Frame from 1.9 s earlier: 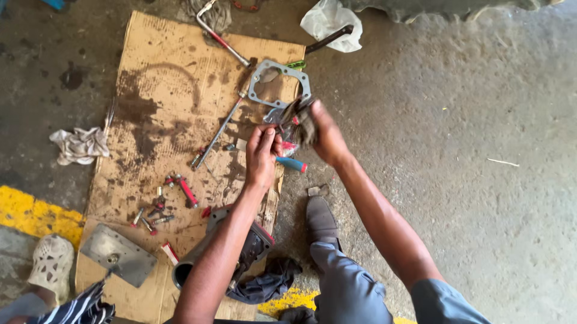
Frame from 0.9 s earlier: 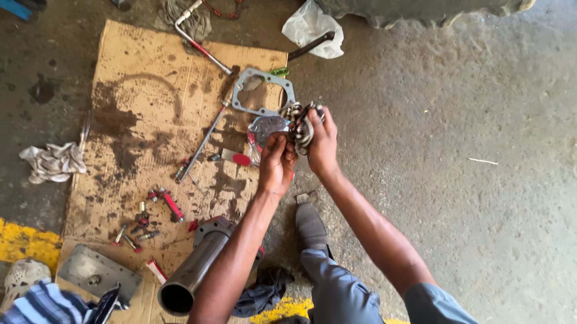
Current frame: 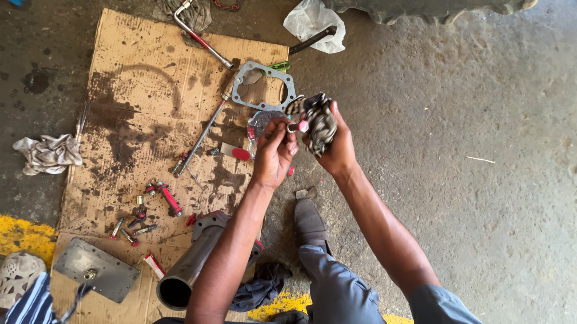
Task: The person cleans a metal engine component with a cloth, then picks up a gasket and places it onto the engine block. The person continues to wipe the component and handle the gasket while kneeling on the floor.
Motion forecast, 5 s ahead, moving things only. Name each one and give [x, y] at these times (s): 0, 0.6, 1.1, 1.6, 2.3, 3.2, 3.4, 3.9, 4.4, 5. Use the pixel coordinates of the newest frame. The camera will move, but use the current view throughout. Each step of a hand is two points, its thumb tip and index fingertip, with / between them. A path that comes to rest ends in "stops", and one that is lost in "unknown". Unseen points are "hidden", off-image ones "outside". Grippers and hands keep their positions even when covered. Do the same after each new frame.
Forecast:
black and white striped cloth: [316, 123] [297, 126] [269, 154] [243, 172] [247, 167] [260, 151] [263, 130] [259, 156] [266, 158] [264, 160]
steel bolt with red head: [298, 127] hidden hidden hidden hidden hidden [246, 170] hidden hidden hidden
left hand: [282, 126]/[288, 124] [289, 150]/[294, 142] [259, 153]/[273, 158] [237, 167]/[248, 162] [239, 165]/[246, 159] [250, 166]/[253, 160] [244, 165]/[251, 159] [245, 161]/[244, 160] [161, 203]/[156, 198] [186, 160]/[184, 156]
right hand: [333, 108]/[311, 109] [292, 132]/[292, 122] [265, 151]/[264, 149] [249, 178]/[249, 169] [256, 171]/[250, 160] [254, 145]/[258, 146] [259, 123]/[259, 122] [247, 144]/[247, 144] [253, 146]/[251, 145] [257, 153]/[255, 147]

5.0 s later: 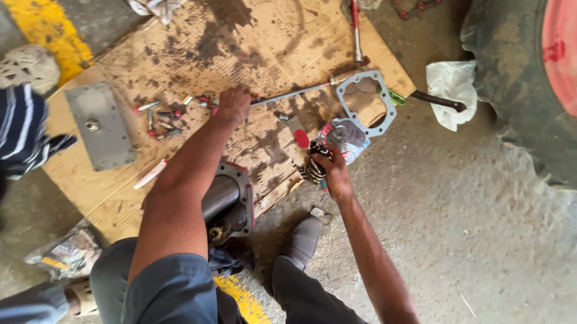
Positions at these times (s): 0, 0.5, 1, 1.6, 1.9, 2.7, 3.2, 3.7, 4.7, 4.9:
black and white striped cloth: [315, 163] [311, 142] [318, 159] [307, 141] [316, 147] [332, 134] [341, 138] [347, 131] [326, 146] [299, 150]
steel bolt with red head: [252, 98] [290, 126] [306, 150] [303, 148] [301, 147] [303, 150] [305, 176] [304, 178] [299, 150] [289, 141]
left hand: [247, 100]/[248, 96] [287, 124]/[282, 124] [301, 156]/[301, 163] [295, 155]/[302, 156] [282, 151]/[295, 162] [295, 154]/[302, 159] [299, 170]/[297, 165] [301, 172]/[297, 168] [294, 146]/[305, 155] [289, 142]/[301, 147]
right hand: [315, 152]/[317, 145] [319, 134]/[314, 123] [326, 135]/[320, 135] [329, 139]/[314, 118] [318, 134]/[320, 122] [334, 130]/[319, 123] [342, 104]/[345, 105] [343, 115]/[347, 113] [341, 122]/[328, 123] [289, 159]/[297, 140]

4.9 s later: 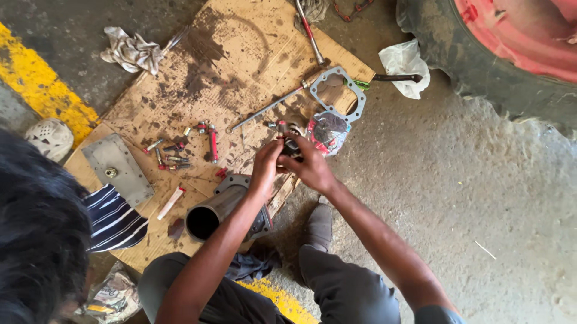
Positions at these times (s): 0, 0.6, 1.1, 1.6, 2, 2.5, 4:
black and white striped cloth: [292, 144] [315, 157] [340, 126] [493, 189] hidden hidden hidden
steel bolt with red head: [281, 131] hidden hidden hidden hidden hidden outside
left hand: [282, 138]/[293, 141] [302, 129]/[314, 135] [337, 104]/[333, 88] [546, 139]/[493, 184] unknown
right hand: [285, 153]/[287, 137] [308, 132]/[306, 134] [343, 128]/[338, 119] outside/[501, 93] unknown

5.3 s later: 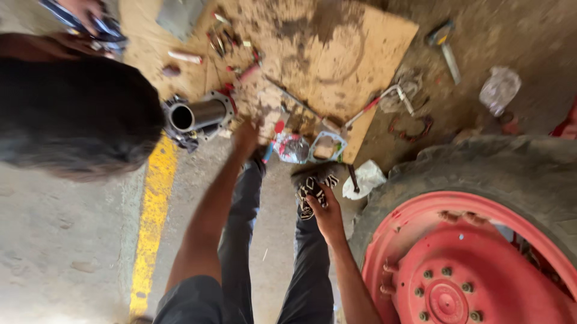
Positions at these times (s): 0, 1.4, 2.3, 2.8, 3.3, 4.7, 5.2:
black and white striped cloth: [313, 193] outside outside outside outside outside outside
left hand: [268, 110]/[256, 112] [363, 279]/[389, 254] outside outside outside outside outside
right hand: [302, 185]/[308, 170] outside outside outside outside outside outside

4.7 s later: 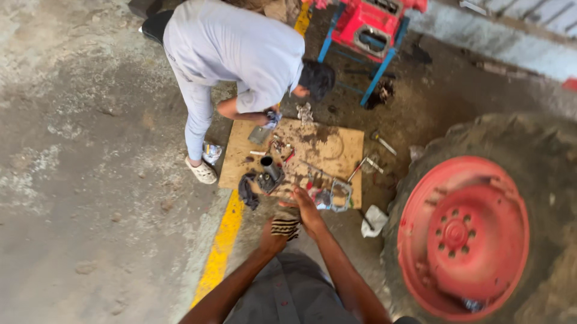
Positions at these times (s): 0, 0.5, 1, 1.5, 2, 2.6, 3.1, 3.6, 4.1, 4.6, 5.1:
black and white striped cloth: [285, 225] [284, 196] [308, 198] [319, 181] [359, 158] [374, 187] [386, 210] [350, 158] [359, 174] [314, 205] [318, 193]
left hand: [299, 224]/[298, 216] [279, 181]/[295, 175] [318, 208]/[327, 187] [314, 179]/[326, 165] [359, 152]/[368, 137] [370, 189]/[380, 190] [367, 211]/[379, 213] [345, 136]/[354, 132] [358, 176]/[362, 178] [347, 205]/[347, 202] [346, 197]/[346, 188]
right hand: [293, 180]/[290, 176] [326, 129]/[306, 126] [323, 100]/[309, 99] [383, 120]/[373, 117] [459, 115]/[460, 90] [381, 104]/[401, 97] [351, 111]/[360, 109] [361, 112]/[360, 106] [362, 162]/[367, 157] [329, 192]/[325, 181] [332, 175]/[327, 162]

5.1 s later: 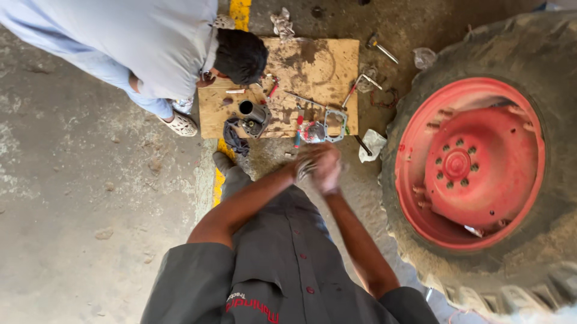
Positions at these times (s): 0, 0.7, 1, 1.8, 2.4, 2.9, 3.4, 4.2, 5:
black and white striped cloth: [307, 167] [378, 142] [323, 157] [350, 133] [339, 113] [307, 105] [330, 169] [343, 124] [348, 144]
left hand: [339, 158]/[339, 146] [381, 176]/[383, 144] [358, 124]/[365, 109] [340, 138]/[351, 121] [338, 94]/[350, 87] [315, 88]/[327, 92] [345, 159]/[357, 161] [344, 137]/[351, 133] [346, 135]/[360, 139]
right hand: [319, 154]/[312, 137] [383, 133]/[378, 119] [332, 139]/[337, 138] [376, 124]/[356, 126] [342, 132]/[356, 106] [349, 145]/[324, 114] [383, 122]/[380, 102] [352, 121]/[360, 101] [363, 140]/[362, 126]

